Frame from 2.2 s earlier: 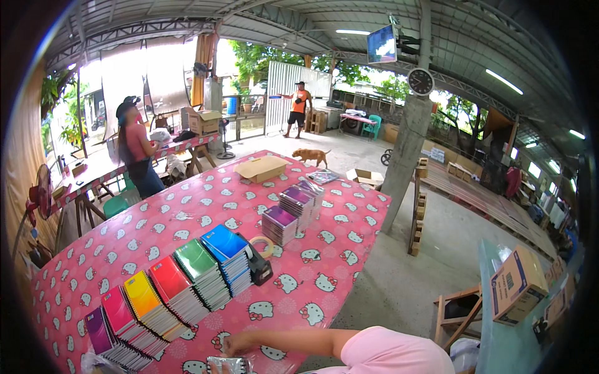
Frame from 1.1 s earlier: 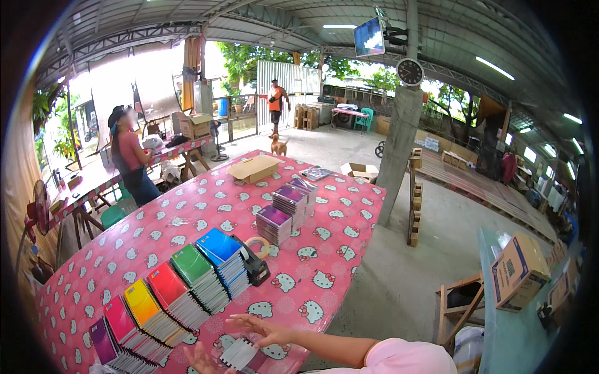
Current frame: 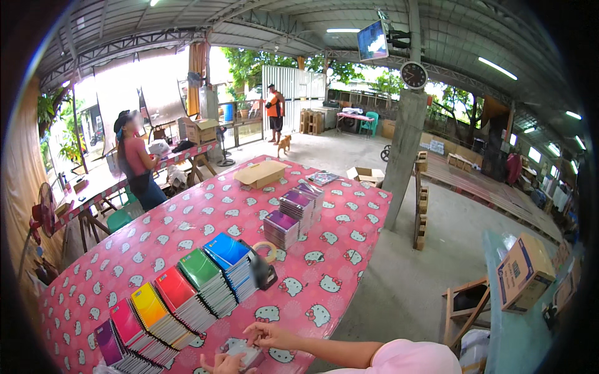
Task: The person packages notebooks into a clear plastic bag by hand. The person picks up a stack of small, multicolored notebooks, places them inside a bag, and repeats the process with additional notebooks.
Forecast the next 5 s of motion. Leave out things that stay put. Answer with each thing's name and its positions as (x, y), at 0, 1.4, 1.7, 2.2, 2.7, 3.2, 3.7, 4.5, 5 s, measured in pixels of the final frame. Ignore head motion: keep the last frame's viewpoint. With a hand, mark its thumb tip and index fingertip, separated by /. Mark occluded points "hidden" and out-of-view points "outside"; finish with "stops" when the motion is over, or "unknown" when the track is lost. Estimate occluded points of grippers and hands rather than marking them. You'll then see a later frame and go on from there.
left hand: (250, 365)/(251, 365) outside/(244, 361) outside/(247, 357) outside/(248, 357) outside/(251, 359) outside/(253, 356) outside/(252, 356) (236, 353)/(230, 343) (255, 371)/(245, 358)
right hand: (256, 343)/(245, 334) (251, 360)/(230, 341) (251, 360)/(225, 334) (251, 362)/(221, 341) (280, 255)/(283, 247) (275, 283)/(275, 283) (247, 352)/(240, 331) (241, 343)/(226, 324) (265, 365)/(245, 348)

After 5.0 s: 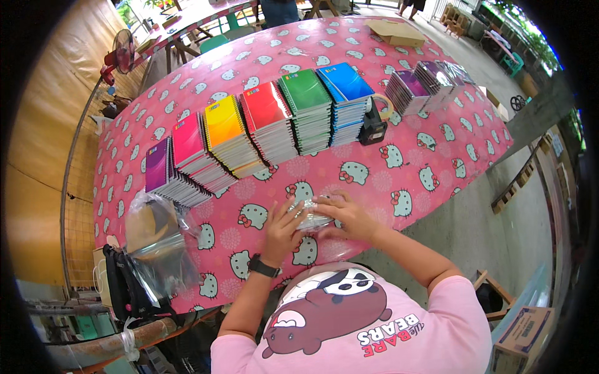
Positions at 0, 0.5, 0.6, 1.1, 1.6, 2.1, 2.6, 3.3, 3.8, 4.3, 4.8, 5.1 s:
plastic-wrapped purple notebook bundle: (312, 216) (308, 211) (309, 211) (307, 210) (309, 213) (310, 213) (309, 216) (309, 215) (317, 205) (414, 92) (407, 92) (400, 90)
left hand: (308, 231)/(307, 213) (303, 211)/(300, 202) (299, 209)/(290, 196) (296, 206)/(270, 191) (317, 238)/(309, 215) (323, 243)/(318, 214) (320, 244)/(317, 216) (320, 241)/(323, 208) (320, 202)/(291, 171) (318, 207)/(302, 188) (222, 241)/(219, 241) (168, 225)/(163, 227)
right hand: (323, 230)/(315, 203) (315, 213)/(316, 191) (311, 212)/(313, 187) (308, 201)/(310, 179) (311, 204)/(308, 194) (377, 117)/(382, 111) (329, 167)/(325, 158) (311, 208)/(304, 185) (329, 219)/(337, 189) (408, 116)/(424, 95) (407, 103)/(408, 94) (299, 208)/(294, 205)

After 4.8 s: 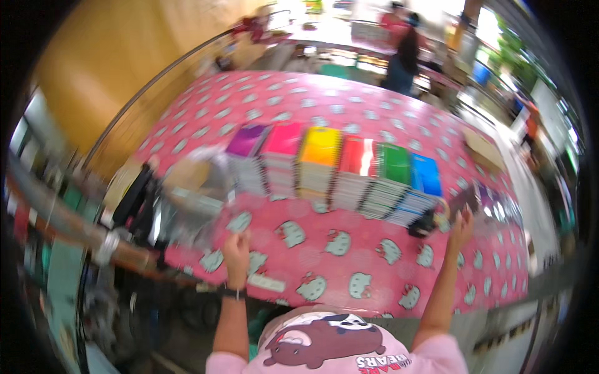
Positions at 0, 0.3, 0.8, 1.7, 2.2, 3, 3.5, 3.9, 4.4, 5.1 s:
clear plastic wrapper: hidden (173, 210) (181, 203) (325, 257) (314, 271) (316, 261) stops
purple spiral notebook: (246, 140) (246, 140) (246, 140) (246, 140) (240, 142) (216, 216) (315, 268) (315, 268) (311, 267) hidden
pink spiral notebook: (285, 139) (285, 139) (285, 139) (285, 139) (285, 139) (285, 139) (284, 135) (283, 137) (276, 170) (314, 269)
left hand: (249, 237)/(246, 235) (211, 193)/(205, 192) (160, 191)/(167, 192) (290, 258)/(279, 233) (301, 271)/(299, 249) (220, 212)/(209, 189) (315, 259)/(319, 252) (315, 259)/(317, 250) (310, 257)/(314, 251) (312, 261)/(314, 255)
right hand: (458, 213)/(463, 206) (330, 251)/(328, 246) (303, 251)/(300, 245) (327, 273)/(325, 252) (237, 168)/(235, 155) (218, 208)/(207, 193) (264, 151)/(259, 143) (264, 155)/(260, 150) (295, 153)/(288, 143) (323, 162)/(321, 155)

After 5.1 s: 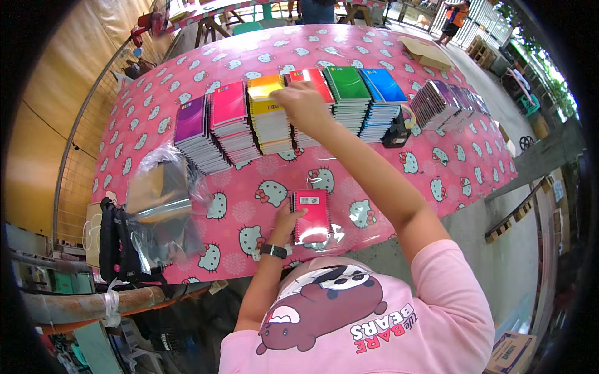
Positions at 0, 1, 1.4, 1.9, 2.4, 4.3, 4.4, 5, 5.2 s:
yellow spiral notebook: (265, 94) (322, 220) (327, 220) (334, 217) hidden hidden hidden hidden hidden
red spiral notebook: (312, 83) (318, 196) (309, 204) (315, 201) (300, 197) hidden hidden hidden hidden
green spiral notebook: (347, 83) (347, 83) (344, 80) (348, 85) (321, 217) (308, 200) (308, 199) hidden hidden
blue spiral notebook: (383, 86) (383, 86) (383, 86) (383, 86) (383, 86) (320, 210) (322, 210) (313, 213) (317, 214)
left hand: (306, 209)/(305, 203) (301, 200)/(304, 195) (308, 211)/(301, 198) (316, 207)/(310, 194) (312, 201)/(310, 186) (317, 205)/(311, 189) (319, 205)/(311, 189) (316, 217)/(299, 184) (316, 219)/(300, 189)
right hand: (281, 104)/(276, 98) (333, 204)/(339, 196) (332, 90)/(351, 76) (353, 79)/(356, 73) (318, 200)/(306, 193) (327, 199)/(336, 177) (327, 200)/(337, 179) (322, 218)/(318, 191) (325, 219)/(323, 190)

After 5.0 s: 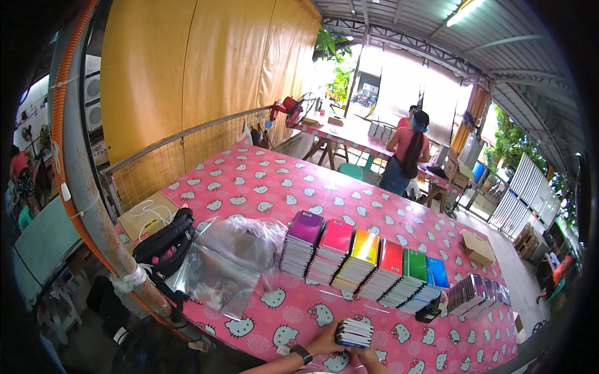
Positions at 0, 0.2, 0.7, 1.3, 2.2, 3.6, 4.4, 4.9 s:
clear plastic wrapper: (348, 329) (348, 329) (348, 329) (348, 329) (348, 329) (348, 329) (348, 329) (358, 337)
left hand: (345, 347)/(348, 319) (343, 349)/(344, 323) (338, 352)/(340, 329) (342, 352)/(341, 326) (342, 349)/(342, 321) (340, 340)/(338, 333) stops
right hand: (347, 351)/(355, 331) (346, 353)/(355, 333) (342, 355)/(349, 338) (341, 355)/(345, 341) (343, 354)/(347, 338) (361, 343)/(375, 326) (362, 343)/(376, 326) (378, 336)/(381, 333)

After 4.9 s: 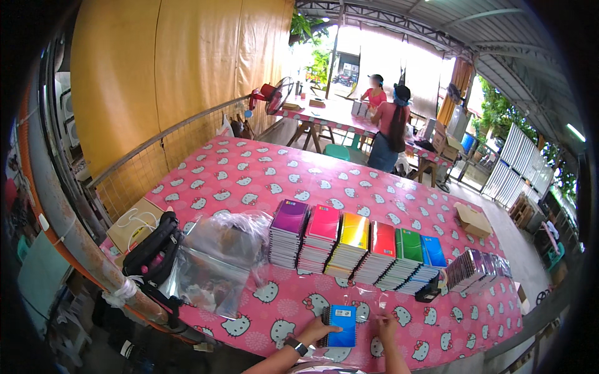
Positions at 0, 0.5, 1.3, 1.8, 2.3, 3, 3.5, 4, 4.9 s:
clear plastic wrapper: (356, 323) (358, 324) (360, 321) (384, 320) (366, 316) (353, 308) (357, 306) (343, 313) (353, 303)
blue spiral notebook: (342, 325) (341, 324) (327, 323) (339, 317) (334, 318) (328, 315) (332, 317) stops
left hand: (338, 329)/(337, 320) (337, 329)/(335, 321) (326, 326)/(325, 319) (338, 319)/(332, 309) (337, 322)/(318, 302) (328, 318)/(317, 304) (309, 309)/(294, 297) (303, 329)/(300, 317) (321, 320)/(325, 303)
right hand: (377, 318)/(379, 315) (379, 331)/(380, 331) (370, 333)/(372, 331) (371, 337)/(372, 328) (332, 347)/(331, 340) (330, 325)/(349, 305) (330, 324)/(341, 304) (328, 320)/(332, 302) (333, 319)/(334, 300)

